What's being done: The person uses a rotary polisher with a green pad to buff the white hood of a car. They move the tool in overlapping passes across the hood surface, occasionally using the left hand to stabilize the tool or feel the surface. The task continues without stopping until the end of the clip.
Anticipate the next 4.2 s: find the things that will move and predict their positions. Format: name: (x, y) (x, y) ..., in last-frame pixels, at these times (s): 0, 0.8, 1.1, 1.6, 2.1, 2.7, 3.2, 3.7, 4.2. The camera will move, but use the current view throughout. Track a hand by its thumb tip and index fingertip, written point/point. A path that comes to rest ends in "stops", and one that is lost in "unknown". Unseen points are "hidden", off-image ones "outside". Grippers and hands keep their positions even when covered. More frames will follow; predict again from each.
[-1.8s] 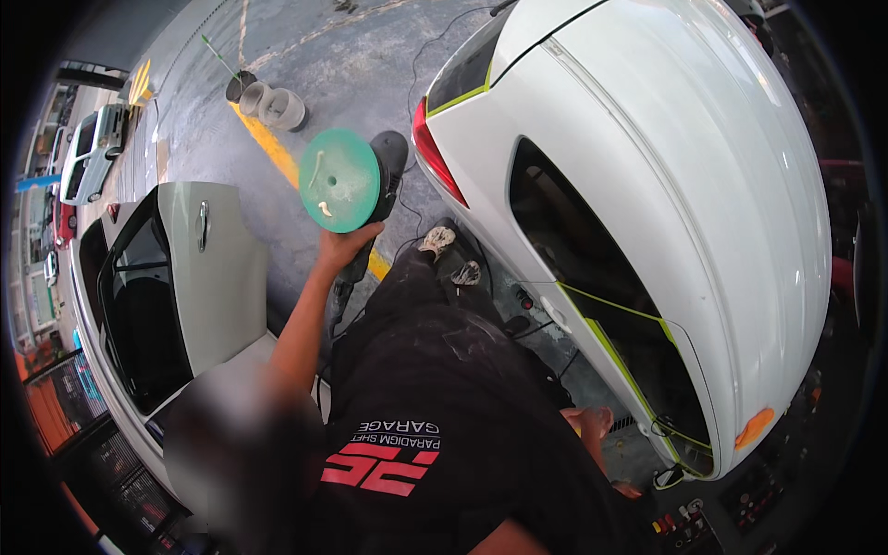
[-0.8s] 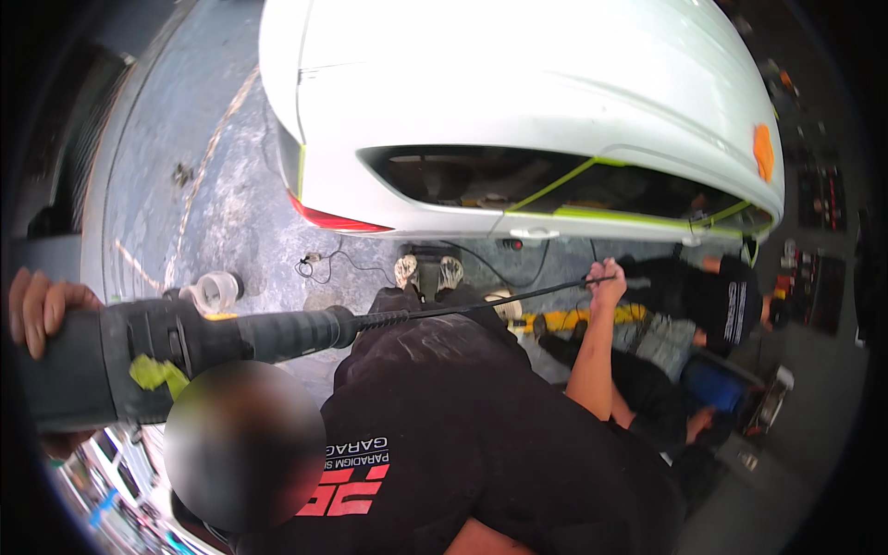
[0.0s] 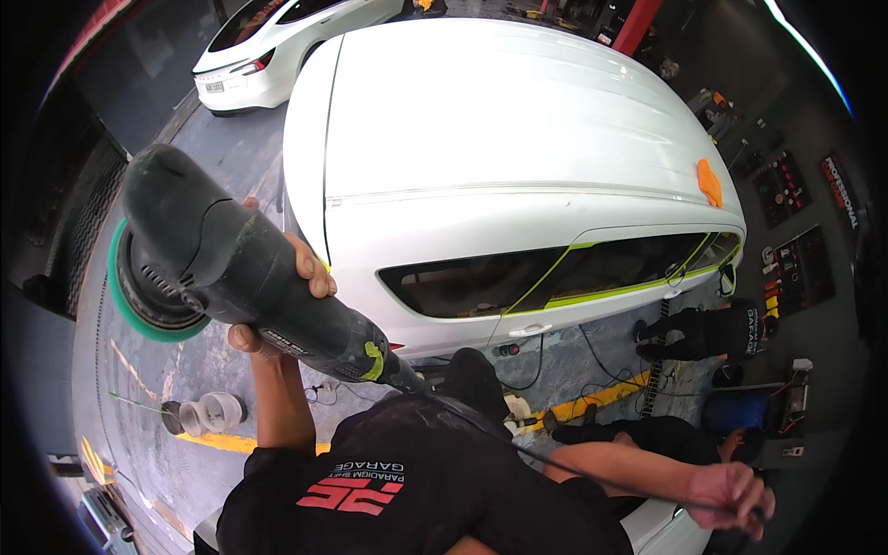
black rotary polisher with green pad: (247, 277) (268, 298) (273, 268) (330, 259) (315, 277) (570, 111) (504, 87) (363, 117) (465, 142)
left hand: (246, 344)/(255, 198) (296, 355)/(284, 233) (306, 330)/(274, 202) (364, 354)/(381, 187) (351, 354)/(350, 222) (533, 160)/(526, 137) (406, 218)/(382, 189) (402, 217)/(382, 200) (399, 217)/(385, 207)
right hand: (736, 519)/(751, 526) (734, 535)/(730, 549) (687, 402)/(688, 392) outside unknown

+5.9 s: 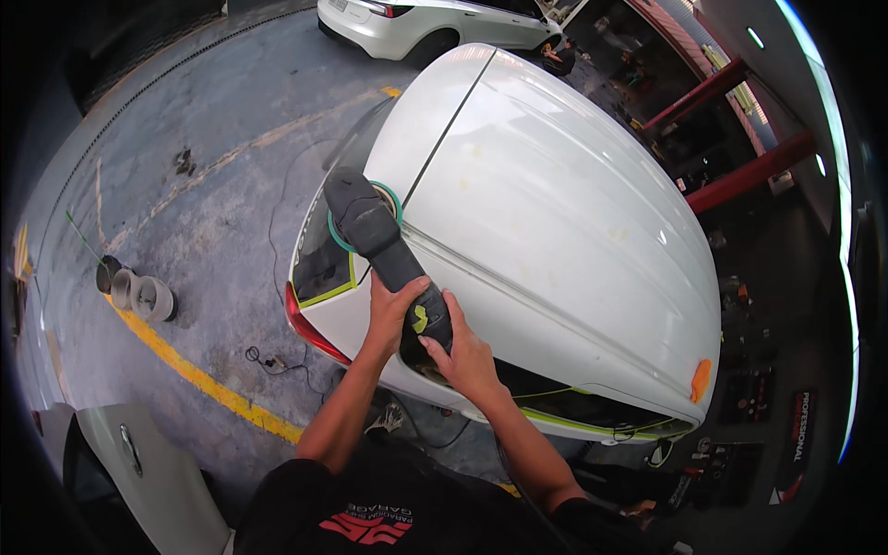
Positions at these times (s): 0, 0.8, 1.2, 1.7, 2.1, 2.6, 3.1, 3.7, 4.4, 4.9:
black rotary polisher with green pad: (384, 243) (376, 229) (395, 222) (373, 281) (376, 295) (375, 325) (374, 314) (422, 193) (419, 156) (434, 127)
left hand: (424, 281)/(400, 258) (418, 249)/(408, 241) (439, 243)/(419, 232) (417, 302)/(418, 283) (422, 322)/(427, 305) (421, 344)/(422, 326) (424, 335)/(414, 316) (471, 220)/(449, 216) (460, 175)/(445, 176) (459, 214)/(428, 197)
right hand: (425, 343)/(453, 289) (449, 314)/(429, 262) (461, 308)/(445, 259) (465, 355)/(425, 323) (467, 369)/(429, 342) (471, 387)/(431, 361) (465, 379)/(431, 349) (482, 288)/(481, 233) (467, 249)/(471, 192) (480, 191)/(486, 144)

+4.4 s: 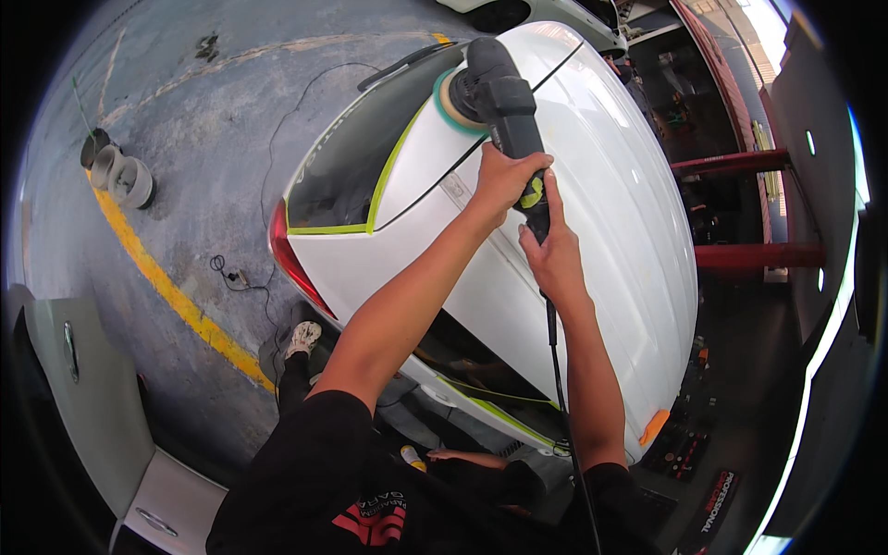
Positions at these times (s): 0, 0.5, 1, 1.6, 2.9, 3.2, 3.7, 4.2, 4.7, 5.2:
black rotary polisher with green pad: (509, 117) (533, 93) (504, 126) (543, 79) (528, 64) (477, 121) (514, 91) (578, 50) (571, 89) (512, 130)
left hand: (548, 157)/(527, 150) (527, 196)/(498, 164) (488, 241)/(486, 225) (482, 240)/(482, 227) (488, 248)/(488, 233) (485, 245)/(486, 232) (485, 248)/(487, 237) (481, 251)/(481, 242) (485, 246)/(485, 236) (493, 244)/(491, 232)
right hand: (523, 238)/(551, 180) (555, 181)/(579, 136) (550, 226)/(559, 170) (562, 155)/(574, 110) (567, 132)/(571, 85) (548, 207)/(536, 146) (563, 172)/(564, 118) (588, 97)/(602, 73) (583, 157)/(601, 120) (546, 228)/(563, 171)

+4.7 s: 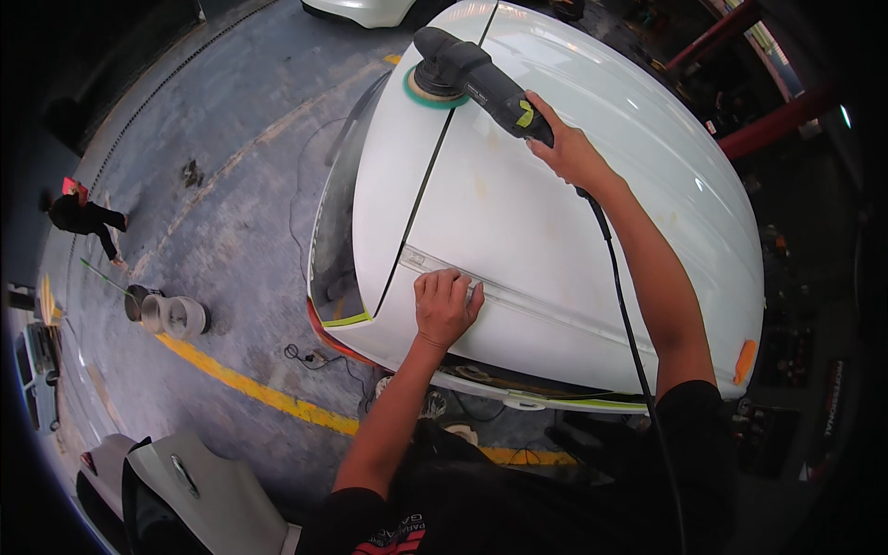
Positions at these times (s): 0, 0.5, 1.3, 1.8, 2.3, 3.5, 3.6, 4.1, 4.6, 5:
black rotary polisher with green pad: (480, 80) (431, 173) (457, 115) (474, 22) (445, 103) (442, 124) (459, 97) (496, 154) (468, 278) (596, 334)
left hand: (475, 285)/(467, 279) (480, 281)/(470, 273) (502, 311)/(493, 295) (503, 320)/(493, 304) (508, 308)/(498, 294) (459, 257)/(423, 223) (458, 260)/(421, 225) (431, 245)/(394, 219) (474, 228)/(461, 184) (627, 317)/(624, 289)
right hand: (532, 145)/(532, 93) (516, 251)/(505, 186) (532, 185)/(521, 127) (506, 58)/(506, 23) (518, 160)/(507, 104) (511, 199)/(505, 138) (516, 165)/(516, 108) (525, 253)/(547, 192) (476, 380)/(494, 326) (566, 429)/(608, 394)

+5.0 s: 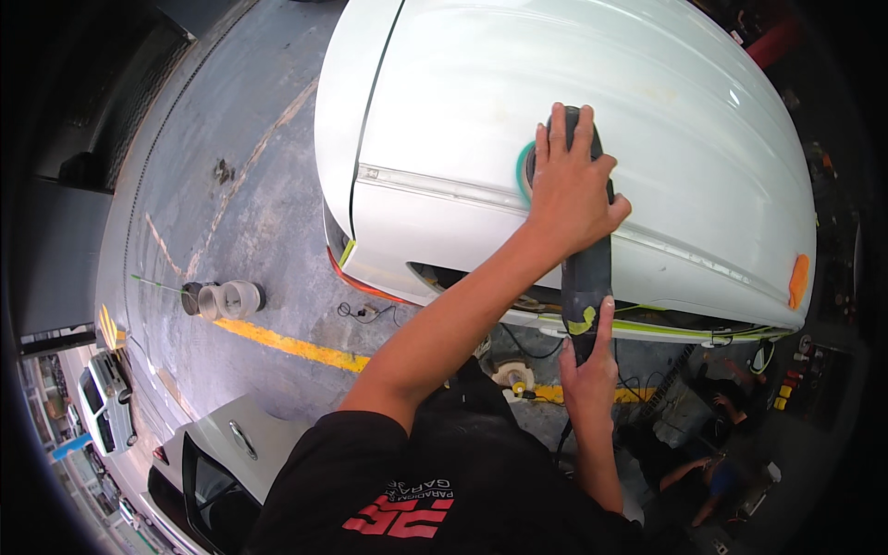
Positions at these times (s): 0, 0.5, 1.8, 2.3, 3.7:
black rotary polisher with green pad: (580, 222) (423, 204) (373, 176) (541, 221) (601, 241)
left hand: (613, 196)/(605, 164) (428, 161)/(426, 127) (368, 126)/(367, 100) (559, 181)/(562, 149) (632, 198)/(628, 168)
right hand: (564, 345)/(609, 299) (456, 323)/(458, 263) (394, 298)/(398, 237) (519, 349)/(557, 305) (574, 352)/(617, 315)

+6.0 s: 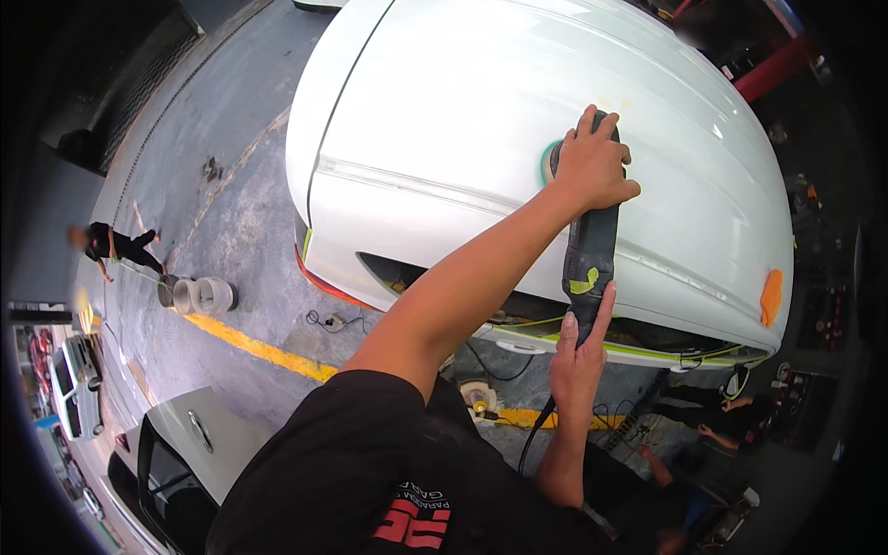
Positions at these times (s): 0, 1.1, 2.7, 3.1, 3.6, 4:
black rotary polisher with green pad: (592, 215) (302, 191) (348, 38) outside (341, 17) (323, 90)
left hand: (624, 186)/(621, 165) (303, 145)/(296, 127) (329, 184)/(298, 178) (332, 188)/(301, 179) (328, 186)/(301, 178) (315, 195)/(287, 189)
right hand: (573, 316)/(611, 284) (345, 275)/(337, 222) (399, 73)/(414, 38) outside (384, 31)/(397, 2) (387, 124)/(387, 78)

